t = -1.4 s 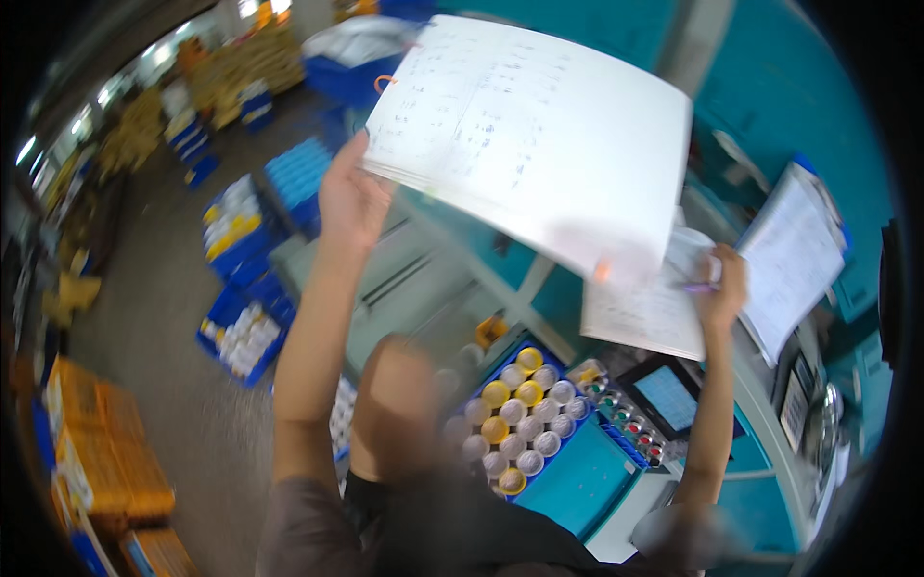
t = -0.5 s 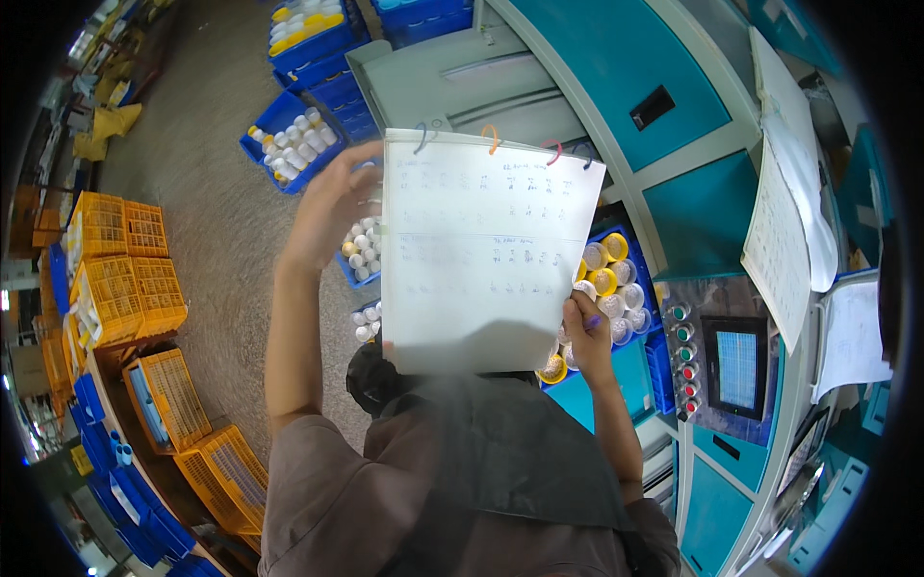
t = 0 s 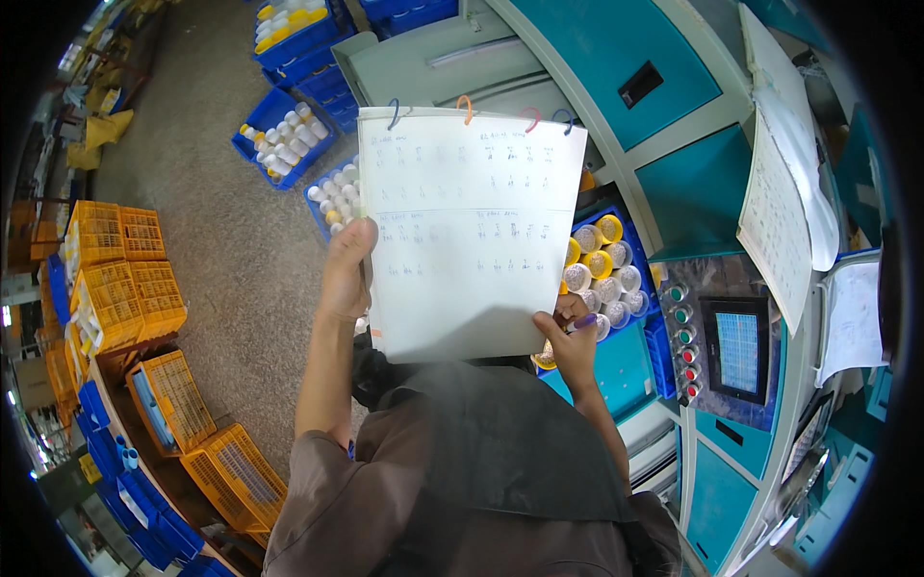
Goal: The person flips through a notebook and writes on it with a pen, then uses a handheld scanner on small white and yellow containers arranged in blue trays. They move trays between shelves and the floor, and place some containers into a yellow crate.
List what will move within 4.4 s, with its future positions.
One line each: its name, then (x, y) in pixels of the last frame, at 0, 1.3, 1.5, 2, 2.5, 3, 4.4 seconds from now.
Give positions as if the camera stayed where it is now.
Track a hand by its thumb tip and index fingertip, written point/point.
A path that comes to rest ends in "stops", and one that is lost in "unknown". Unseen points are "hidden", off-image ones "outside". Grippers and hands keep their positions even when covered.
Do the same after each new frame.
white ring-bound notebook: (469, 234) (495, 239) (517, 263) (482, 208) (488, 215) (520, 241) (504, 277)
purple and yellow pen: (582, 322) (637, 282) (685, 293) (585, 324) (583, 336) (746, 302) (749, 326)
small orange sticky tab: (378, 333) (369, 329) (366, 327) (225, 127) (259, 108) hidden hidden
left hand: (359, 219)/(390, 211) (387, 176)/(396, 171) (428, 219)/(436, 181) (385, 139)/(384, 116) (409, 134)/(408, 117) (404, 145)/(396, 123) (393, 193)/(408, 143)
right hand: (536, 318)/(547, 311) (592, 298)/(591, 268) (656, 296)/(644, 238) (548, 332)/(568, 322) (552, 346)/(569, 340) (703, 269)/(677, 284) (715, 235)/(749, 251)

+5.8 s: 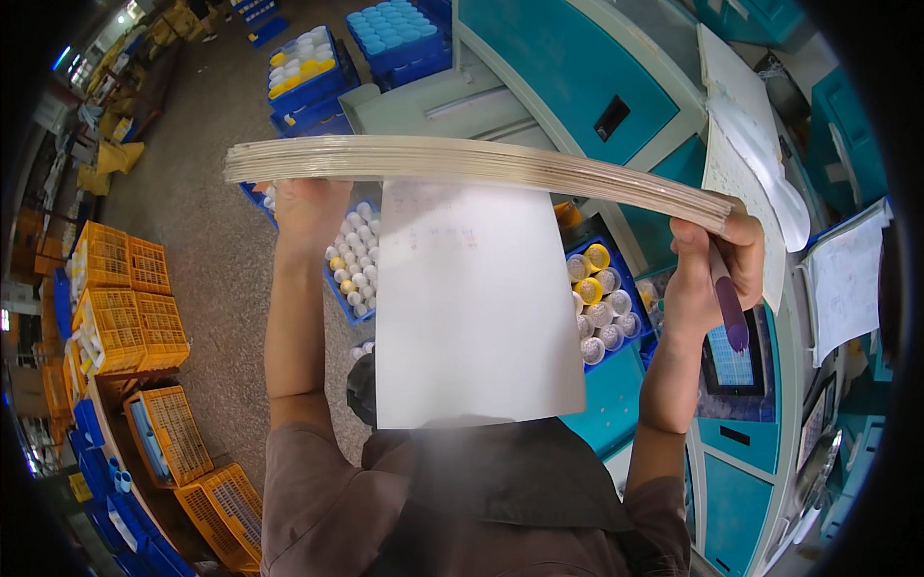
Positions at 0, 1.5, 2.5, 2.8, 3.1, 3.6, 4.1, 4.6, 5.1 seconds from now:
white ring-bound notebook: (474, 252) (476, 240) (514, 177) (594, 131) (671, 136) (693, 106) stops
purple and yellow pen: (725, 296) (711, 248) (750, 226) (773, 242) (766, 257) (769, 244) (774, 245) (772, 240) (778, 244)
small orange sticky tab: (261, 186) hidden (731, 3) hidden hidden hidden hidden hidden hidden
left hand: (284, 184)/(336, 144) (303, 139)/(341, 101) (408, 154)/(414, 165) (464, 96)/(467, 114) (626, 63)/(570, 83) unknown
right hand: (662, 221)/(701, 223) (643, 196)/(682, 159) (762, 190)/(742, 186) (797, 219)/(781, 202) (798, 249)/(791, 228) (797, 241)/(797, 218) (803, 242)/(801, 224) (806, 239)/(802, 218) (809, 237)/(805, 217)

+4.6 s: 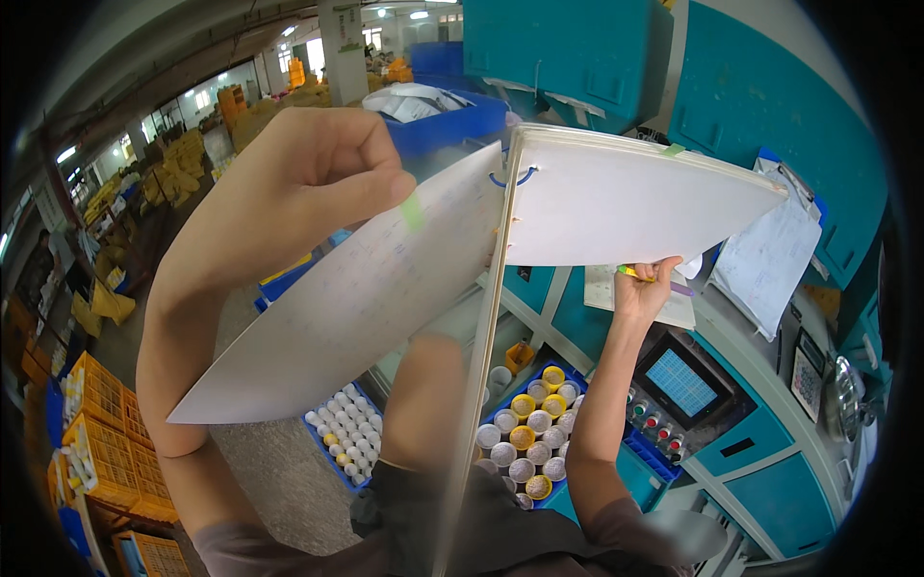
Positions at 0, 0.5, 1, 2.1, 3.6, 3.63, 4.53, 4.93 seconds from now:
white ring-bound notebook: (513, 238) (511, 238) (490, 241) (464, 373) (466, 374) (465, 375) (442, 377) (436, 380)
purple and yellow pen: (655, 280) (662, 279) (647, 265) (634, 330) (615, 316) (613, 316) (561, 379) (523, 385)
small orange sticky tab: hidden hidden hidden (474, 383) hidden hidden hidden (436, 457)
left hand: (411, 190)/(384, 204) (406, 188)/(379, 203) (386, 177)/(359, 189) (371, 332)/(401, 329) (418, 432)/(429, 401) (417, 435)/(429, 405) (427, 449)/(436, 413) (426, 462)/(434, 440)
right hand: (683, 258)/(670, 247) (685, 254)/(671, 244) (668, 236)/(654, 234) (566, 329)/(585, 335) (632, 355)/(579, 320) (635, 351)/(580, 319) (517, 403)/(511, 359) (491, 364)/(494, 333)

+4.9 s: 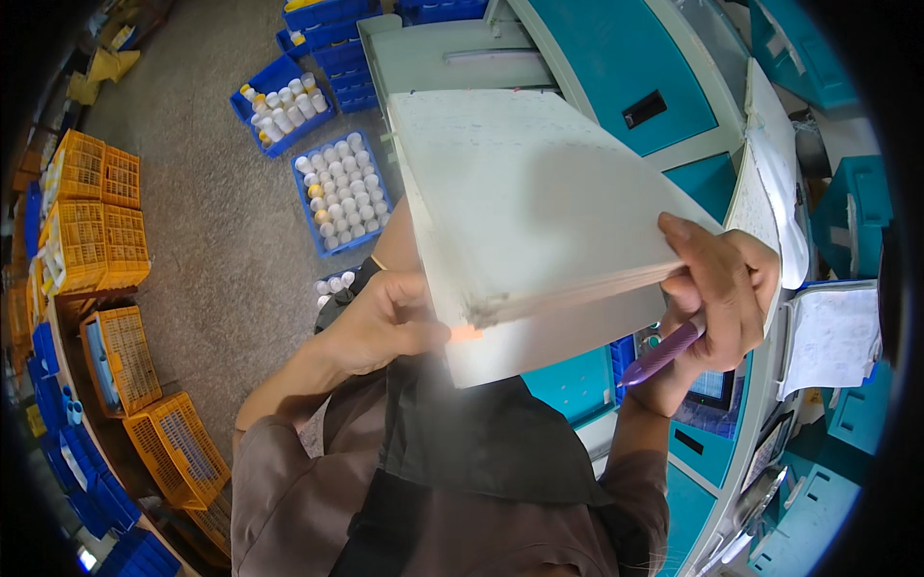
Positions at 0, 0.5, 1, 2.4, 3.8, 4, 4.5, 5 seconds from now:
white ring-bound notebook: (527, 231) (520, 234) (523, 234) (484, 222) (516, 229) (525, 231) (566, 223) (522, 201)
purple and yellow pen: (668, 349) (644, 351) (645, 346) (664, 314) (579, 388) (598, 386) (632, 384) (593, 313)
small orange sticky tab: (465, 333) (445, 338) (448, 336) (359, 308) hidden hidden (186, 1) hidden
left hand: (447, 335)/(470, 304) (425, 333)/(438, 316) (439, 342)/(417, 341) (349, 327)/(337, 319) (348, 259)/(357, 266) (305, 243)/(313, 236) (172, 68)/(211, 48) outside
right hand: (639, 276)/(671, 235) (618, 278)/(653, 237) (617, 292)/(655, 222) (645, 224)/(680, 187) (574, 352)/(586, 359) (589, 343)/(623, 366) (622, 324)/(680, 310) (551, 317)/(566, 308)

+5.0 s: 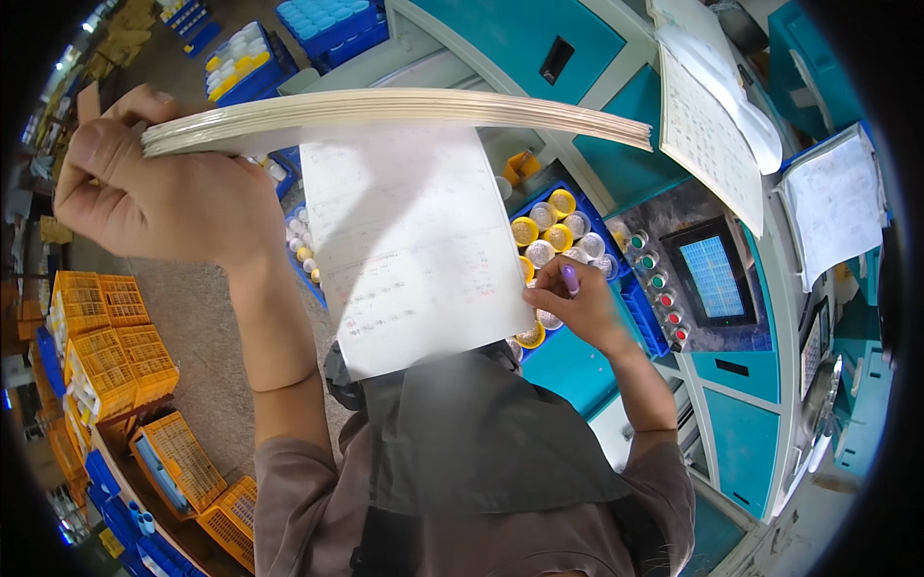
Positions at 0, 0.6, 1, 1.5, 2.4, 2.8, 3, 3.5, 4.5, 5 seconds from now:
white ring-bound notebook: (411, 209) (388, 235) (372, 242) (333, 231) (382, 208) (392, 205) (379, 214) (346, 230) (399, 199) (389, 192)
purple and yellow pen: (569, 278) (580, 301) (683, 212) (644, 210) (547, 300) (575, 303) (638, 252) (639, 188) (664, 142) (658, 84)
small orange sticky tab: (90, 101) (60, 130) hidden hidden (82, 129) hidden hidden hidden (179, 155) (318, 183)
left hand: (83, 136)/(100, 134) (56, 168)/(76, 164) (58, 146)/(75, 139) (59, 171)/(83, 148) (75, 161)/(106, 140) (93, 110)/(121, 95) (87, 114)/(108, 107) (87, 102)/(115, 95) (172, 174)/(187, 170) (304, 182)/(309, 196)
right hand: (527, 298)/(541, 283) (540, 317)/(556, 317) (626, 210)/(616, 243) (658, 142)/(665, 201) (523, 328)/(535, 313) (556, 321)/(570, 315) (593, 280)/(587, 277) (665, 128)/(648, 155) (584, 100)/(601, 81) (603, 45)/(607, 48)

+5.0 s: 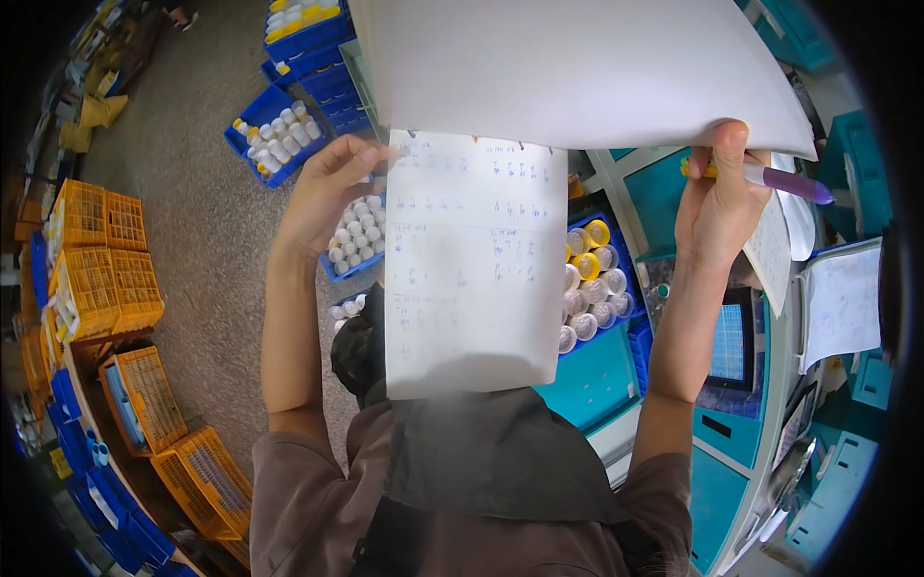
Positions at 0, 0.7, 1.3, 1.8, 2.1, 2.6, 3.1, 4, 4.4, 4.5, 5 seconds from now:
purple and yellow pen: (758, 176) (753, 176) (752, 184) (752, 186) (752, 181) (753, 173) (676, 180) (516, 219) (503, 236) (504, 242) (499, 235)
small orange sticky tab: (390, 153) (399, 171) (399, 175) (400, 175) (396, 174) (409, 171) (406, 178) (416, 175) stops
left hand: (376, 148)/(376, 164) (398, 169)/(389, 181) (394, 171)/(381, 172) (405, 174)/(397, 177) (396, 166)/(387, 159) (392, 132)/(378, 87) (405, 87)/(403, 70) (436, 76)/(421, 66) (436, 82)/(425, 70) (436, 82)/(424, 69) (427, 75)/(416, 68)
right hand: (732, 129)/(722, 124) (722, 125)/(717, 126) (722, 143)/(714, 131) (720, 141)/(712, 131) (717, 135)/(709, 127) (714, 128)/(704, 116) (666, 159)/(632, 183) (495, 208)/(497, 185) (488, 217)/(490, 194) stops

